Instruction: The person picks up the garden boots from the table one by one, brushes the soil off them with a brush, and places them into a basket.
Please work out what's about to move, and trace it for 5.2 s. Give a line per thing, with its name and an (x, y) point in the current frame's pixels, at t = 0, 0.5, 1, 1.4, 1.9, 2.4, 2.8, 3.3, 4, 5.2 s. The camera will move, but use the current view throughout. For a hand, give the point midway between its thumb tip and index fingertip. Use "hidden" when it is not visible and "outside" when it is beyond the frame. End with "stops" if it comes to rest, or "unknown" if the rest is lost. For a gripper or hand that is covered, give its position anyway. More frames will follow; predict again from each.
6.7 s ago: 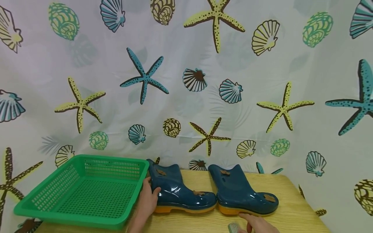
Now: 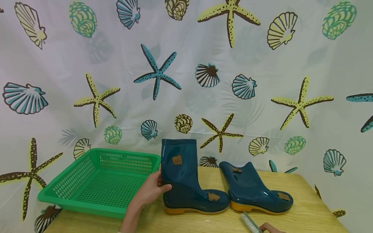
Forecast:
pale green scrub brush: hidden hidden (253, 220) (251, 218) (251, 212) (242, 198) (234, 189) (230, 188) (224, 183) (204, 180)
brown soil patch: (177, 160) (177, 160) (176, 160) (177, 161) (177, 161) (175, 164) (176, 165) (176, 166) (176, 168) (176, 177)

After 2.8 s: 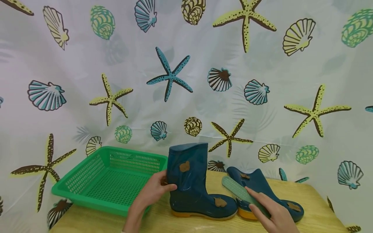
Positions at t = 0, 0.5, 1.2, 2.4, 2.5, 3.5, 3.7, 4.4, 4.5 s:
pale green scrub brush: (244, 195) (240, 193) (234, 188) (214, 184) (213, 184) (208, 188) (209, 189) (213, 183) (210, 183)
brown soil patch: (185, 167) (185, 168) (185, 170) (185, 179) (185, 179) (183, 183) (183, 183) (186, 180) (185, 180)
left hand: (180, 175) (181, 176) (181, 176) (181, 182) stops
right hand: (244, 190) (241, 190) (235, 188) (219, 184) (218, 184) (213, 187) (214, 188) (219, 184) (217, 184)

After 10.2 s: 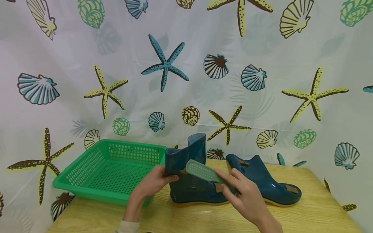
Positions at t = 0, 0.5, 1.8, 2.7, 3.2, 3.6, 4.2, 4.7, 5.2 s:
left hand: (182, 172) (182, 173) (183, 171) (181, 169) (174, 156) (175, 157) (177, 162) stops

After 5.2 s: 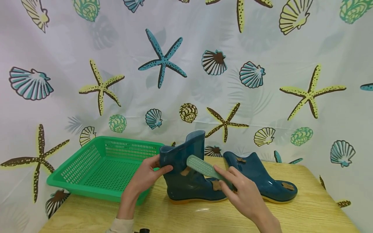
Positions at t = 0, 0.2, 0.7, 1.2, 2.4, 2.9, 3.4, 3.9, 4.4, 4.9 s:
pale green scrub brush: (209, 170) (210, 172) (213, 168) (209, 173) (212, 167) (209, 172) (211, 176) (210, 172) (214, 183) (210, 173)
brown soil patch: (186, 171) (187, 173) (192, 174) (190, 177) (190, 175) (190, 176) (191, 175) (192, 174) (193, 188) (202, 217)
right hand: (216, 171) (217, 172) (220, 169) (216, 173) (220, 170) (217, 172) (218, 174) (219, 172) (220, 180) (219, 172)

